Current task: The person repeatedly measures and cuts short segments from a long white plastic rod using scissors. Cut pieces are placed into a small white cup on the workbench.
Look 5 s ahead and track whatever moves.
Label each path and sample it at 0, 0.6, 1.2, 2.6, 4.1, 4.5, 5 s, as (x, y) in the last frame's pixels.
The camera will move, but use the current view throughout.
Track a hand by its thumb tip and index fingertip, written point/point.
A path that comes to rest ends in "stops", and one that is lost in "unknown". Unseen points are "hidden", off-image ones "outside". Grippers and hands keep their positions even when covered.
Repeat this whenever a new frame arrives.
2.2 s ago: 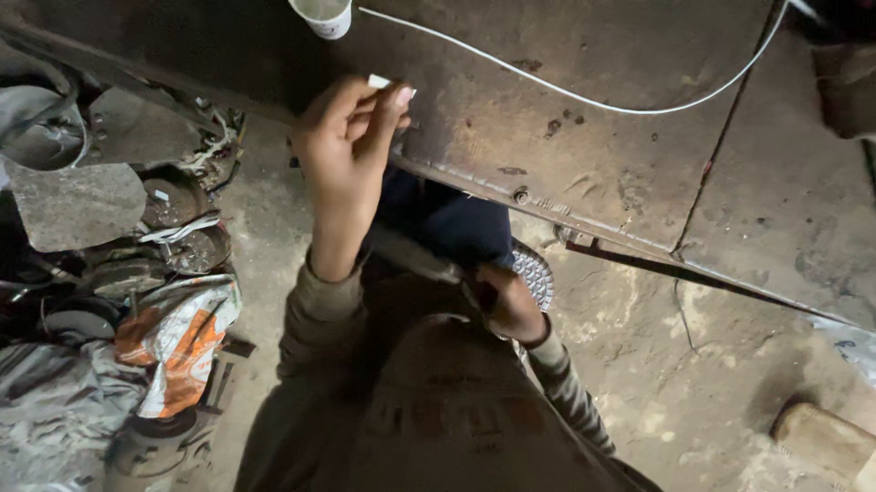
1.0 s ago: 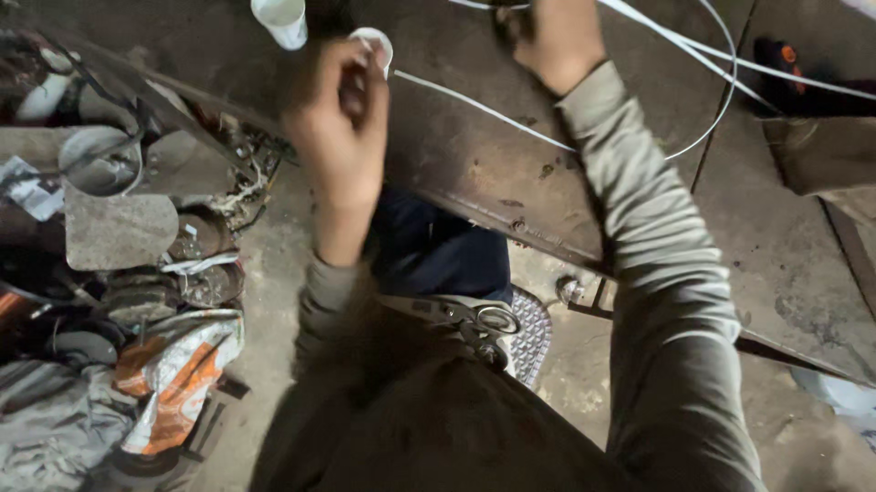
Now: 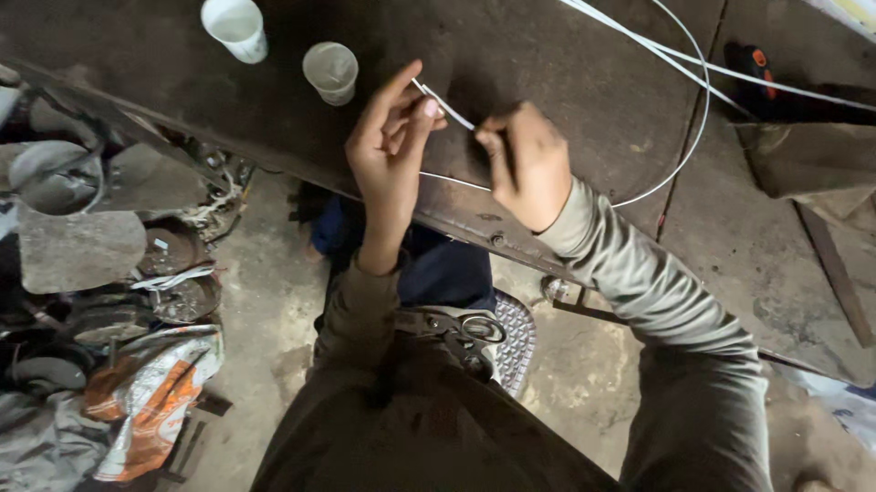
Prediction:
short white measuring piece of rod: (430, 96) (419, 95) (449, 118) (449, 119) (448, 126) (452, 131) (385, 134)
hand-length white plastic rod piece: (468, 124) (463, 125) (469, 149) (466, 138) (458, 130) (460, 135) (394, 141)
left hand: (431, 107)/(417, 67) (424, 110)/(406, 76) (450, 130)/(440, 99) (448, 129)/(442, 100) (451, 134)/(434, 104) (460, 146)/(455, 123) (393, 145)/(388, 133)
right hand: (487, 129)/(494, 124) (476, 129)/(488, 117) (477, 129)/(492, 83) (468, 148)/(465, 128) (452, 152)/(450, 139) (467, 158)/(462, 144) (478, 239)/(477, 233)

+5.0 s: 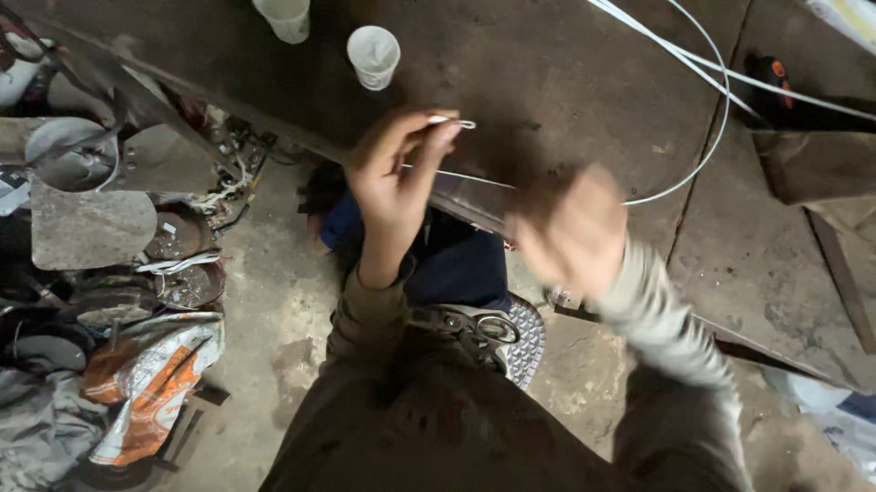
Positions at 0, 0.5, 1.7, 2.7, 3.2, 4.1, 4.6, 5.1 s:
large metal scissors: (457, 323) (458, 337) (451, 228) (451, 237) (443, 252) (426, 323) (426, 315) (464, 329)
short white measuring piece of rod: (441, 120) (340, 136) (421, 192) (435, 197) (432, 184) hidden hidden hidden
hand-length white plastic rod piece: (464, 124) (376, 135) (443, 197) (455, 204) (451, 187) hidden hidden hidden
left hand: (448, 132)/(443, 120) (353, 144)/(347, 129) (429, 200)/(431, 196) (444, 201)/(443, 201) (440, 190)/(435, 179) (379, 51)/(355, 63) (391, 50)/(372, 53) (504, 139)/(498, 132)
right hand: (519, 233)/(520, 226) (469, 396)/(466, 388) (413, 293)/(429, 241) (406, 291)/(416, 263) (414, 295)/(422, 281) (481, 370)/(462, 317) (481, 369)/(467, 325) (618, 224)/(593, 198)

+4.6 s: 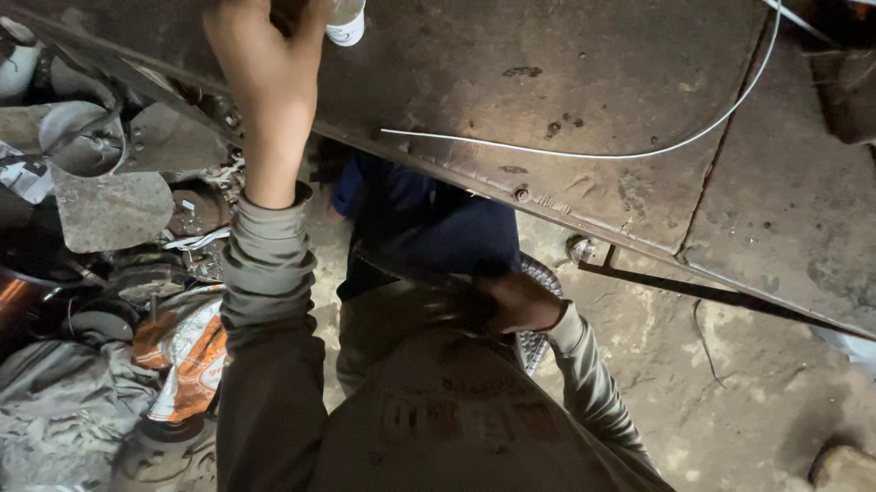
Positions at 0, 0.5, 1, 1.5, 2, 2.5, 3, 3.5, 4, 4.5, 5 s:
large metal scissors: (431, 280) (472, 296) stops
long white plastic rod: (709, 128) (709, 128) (709, 128) (709, 128) (709, 128) (746, 119) (759, 87) (772, 82) (789, 37) (761, 70) (793, 53)
short white measuring piece of rod: hidden hidden (462, 66) (460, 48) (460, 44) (430, 33) (418, 46) (441, 40) (429, 43) (410, 42) (437, 39)
small white rod offcut: hidden hidden outside (781, 121) (814, 183) (812, 172) stops
left hand: outside (475, 77)/(467, 69) (466, 75)/(453, 70) (460, 51)/(461, 34) (460, 55)/(453, 17) (434, 48)/outside (426, 56)/(402, 17) (444, 58)/(426, 13) (434, 58)/(411, 21) (420, 59)/(388, 21) (441, 58)/(416, 21)
right hand: (494, 330)/(476, 286) (627, 161)/(596, 134) outside (805, 113)/(814, 91) (784, 173)/(805, 157) (505, 124)/(518, 106) (506, 105)/(520, 100) (522, 118)/(526, 108) outside outside (468, 60)/(478, 56)

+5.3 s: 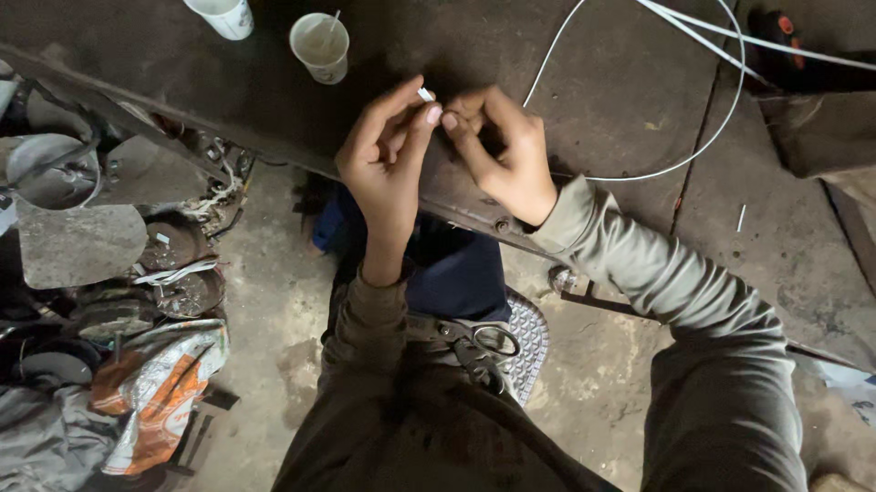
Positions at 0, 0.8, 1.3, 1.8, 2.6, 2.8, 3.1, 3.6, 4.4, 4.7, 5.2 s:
large metal scissors: (454, 335) (454, 335) (454, 335) (484, 327) (493, 332) (477, 291) (433, 228) (410, 182) stops
long white plastic rod: (728, 118) (743, 109) (755, 81) (746, 91) (734, 105) (722, 105) (716, 108) (710, 114) (716, 115) stops
short white measuring piece of rod: (427, 98) (428, 103) (412, 102) (402, 102) (375, 106) (370, 116) (365, 139) (371, 136) (377, 137) stops
left hand: (428, 111)/(413, 82) (429, 114)/(415, 88) (422, 109)/(416, 94) (412, 109)/(406, 95) (384, 118)/(377, 101) (380, 125)/(377, 107) (373, 146)/(377, 134) (379, 146)/(376, 135) (383, 146)/(383, 136) stops
right hand: (450, 117)/(456, 113) (450, 127)/(456, 121) (495, 249)/(498, 238) (513, 377)/(509, 336) (510, 395)/(504, 379) (484, 349)/(471, 328) (415, 282)/(412, 252) (400, 256)/(389, 207) (400, 245)/(390, 218) (403, 247)/(393, 219) (402, 249)/(396, 203)

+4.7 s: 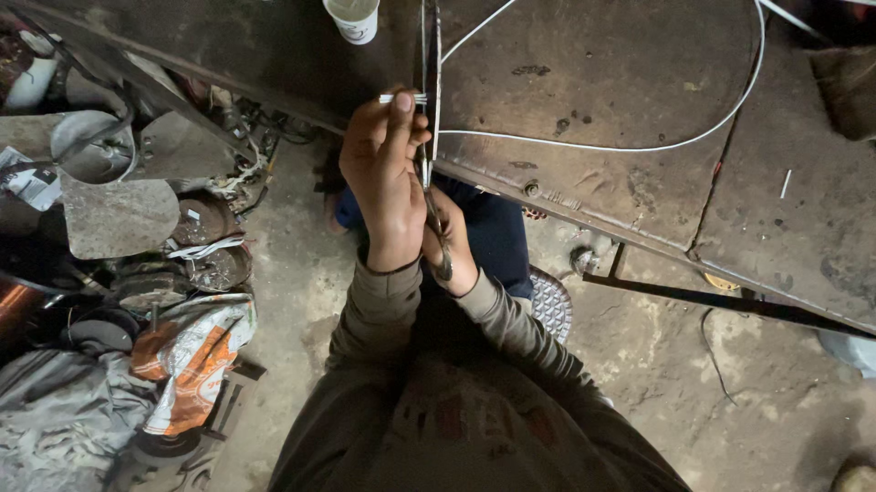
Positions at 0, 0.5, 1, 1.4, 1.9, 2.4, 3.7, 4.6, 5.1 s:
large metal scissors: (427, 157) (429, 157) (428, 161) (441, 233) (432, 254) (454, 305) (470, 310) stops
long white plastic rod: (751, 82) (751, 82) (751, 82) (751, 82) (751, 82) (753, 86) (772, 50) (762, 56) (765, 54)
short white measuring piece of rod: (394, 98) (395, 104) (394, 99) (339, 31) hidden hidden (444, 73) (441, 72) (432, 73)
left hand: (398, 108)/(402, 99) (401, 114)/(401, 106) (398, 105)/(399, 99) (352, 42)/(343, 29) outside (422, 78)/(408, 74) (439, 79)/(418, 51) (443, 80)/(420, 57) (434, 81)/(413, 62)
right hand: (415, 223)/(406, 194) (414, 224)/(410, 178) (417, 222)/(406, 196) (432, 274)/(439, 270) (431, 284)/(451, 284) (511, 332)/(478, 301) (500, 86)/(503, 75) (493, 99)/(489, 89) (490, 102)/(488, 96)

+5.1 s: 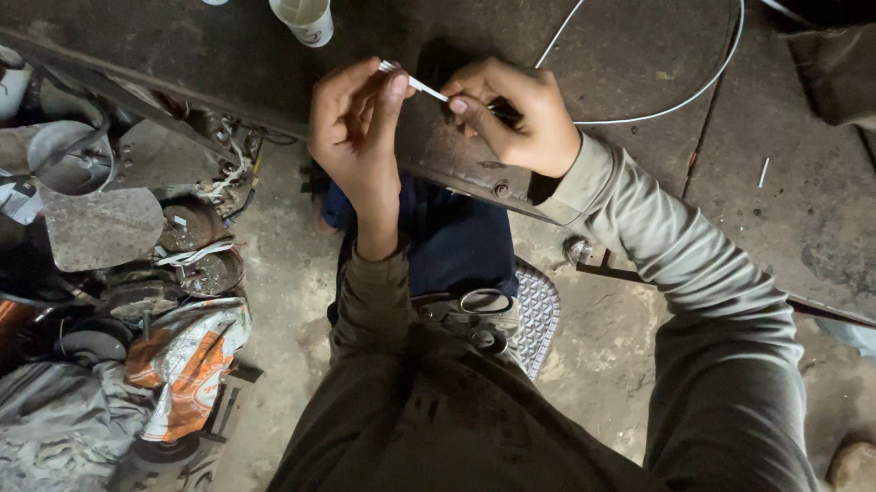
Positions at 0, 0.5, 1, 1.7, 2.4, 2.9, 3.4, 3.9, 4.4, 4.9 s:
large metal scissors: (452, 307) (452, 307) (452, 307) (452, 307) (455, 313) (497, 302) (420, 247) (390, 161) (389, 168) (391, 174)
long white plastic rod: (735, 44) (741, 46) (756, 41) (752, 34) (739, 28) (667, 61) (663, 55) (660, 43) (672, 44) (651, 36)
short white measuring piece of rod: (393, 72) (401, 78) (441, 85) (437, 85) (399, 82) (317, 89) (319, 108) (335, 110) (347, 114) (350, 114)
left hand: (395, 81)/(372, 61) (401, 85)/(383, 64) (435, 92)/(419, 70) (441, 95)/(441, 78) (408, 93)/(403, 81) (329, 93)/(329, 89) (327, 109)/(332, 113) (345, 114)/(347, 115) (358, 118)/(355, 122) (360, 118)/(355, 119)
right hand: (456, 100)/(453, 94) (456, 104)/(454, 99) (458, 102)/(457, 95) (462, 105)/(462, 91) (492, 354)/(487, 334) (512, 335)/(507, 324) (416, 297)/(409, 268) (372, 223)/(371, 165) (364, 216)/(364, 171) (363, 215)/(361, 193)

